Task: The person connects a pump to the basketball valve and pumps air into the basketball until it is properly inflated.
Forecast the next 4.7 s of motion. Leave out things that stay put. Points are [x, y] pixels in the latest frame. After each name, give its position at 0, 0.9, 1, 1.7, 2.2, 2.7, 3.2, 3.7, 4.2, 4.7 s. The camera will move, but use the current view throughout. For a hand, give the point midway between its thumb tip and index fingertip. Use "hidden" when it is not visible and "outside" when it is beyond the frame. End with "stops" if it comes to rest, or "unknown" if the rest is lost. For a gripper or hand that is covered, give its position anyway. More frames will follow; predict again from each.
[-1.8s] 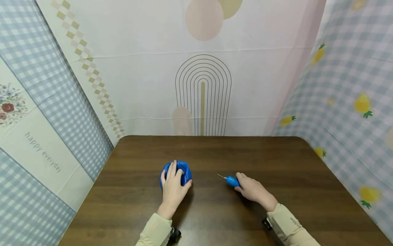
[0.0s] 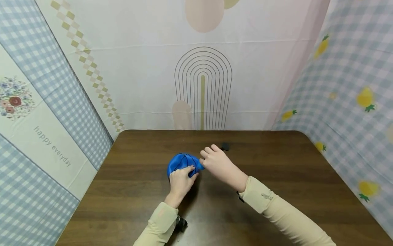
blue hand pump with black plunger: [211, 158] [207, 159] [205, 159] [211, 160] [213, 161] [205, 161] [206, 161] [204, 162] [205, 165] [215, 172]
right hand: [205, 161] [200, 163] [200, 163] [206, 165] [206, 165] [200, 162] [200, 164] [200, 165] [200, 167] [217, 176]

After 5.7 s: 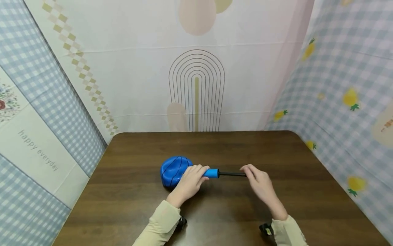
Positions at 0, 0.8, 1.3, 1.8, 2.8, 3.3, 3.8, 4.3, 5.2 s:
small blue basketball: [176, 172] [177, 173] [175, 175] [173, 176] [171, 175] stops
blue hand pump with black plunger: [210, 174] [212, 172] [208, 174] [210, 174] [206, 172] [208, 170] [203, 169] [207, 175] [205, 175]

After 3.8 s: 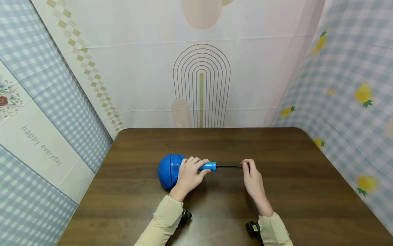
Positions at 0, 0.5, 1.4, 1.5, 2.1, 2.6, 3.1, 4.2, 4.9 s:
blue hand pump with black plunger: [208, 166] [211, 172] [209, 172] [209, 171] [207, 168] [198, 154] [200, 160] [214, 171] [207, 167]
left hand: [213, 166] [217, 171] [215, 171] [214, 170] [213, 167] [203, 153] [205, 159] [222, 172] [216, 167]
right hand: [243, 163] [225, 168] [225, 170] [230, 168] [221, 168] [228, 153] [231, 161] [242, 171] [239, 167]

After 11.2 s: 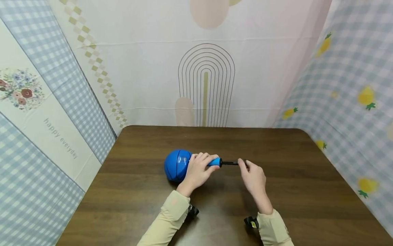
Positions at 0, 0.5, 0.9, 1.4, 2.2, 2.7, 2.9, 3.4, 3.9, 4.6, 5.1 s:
blue hand pump with black plunger: [212, 162] [214, 164] [208, 161] [211, 169] [212, 170] [213, 166] [215, 168] [207, 163] [210, 168] stops
right hand: [242, 166] [231, 167] [247, 166] [235, 172] [231, 173] [238, 167] [230, 170] [242, 168] [236, 173] [229, 170] [235, 166]

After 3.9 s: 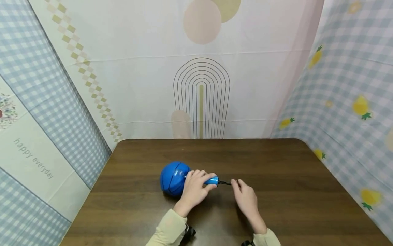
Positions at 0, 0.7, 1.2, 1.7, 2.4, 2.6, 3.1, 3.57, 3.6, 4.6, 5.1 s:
right hand: [236, 184] [229, 181] [234, 177] [236, 182] [233, 179] [240, 177] [232, 181] [230, 179] [229, 180] [225, 185] [236, 179]

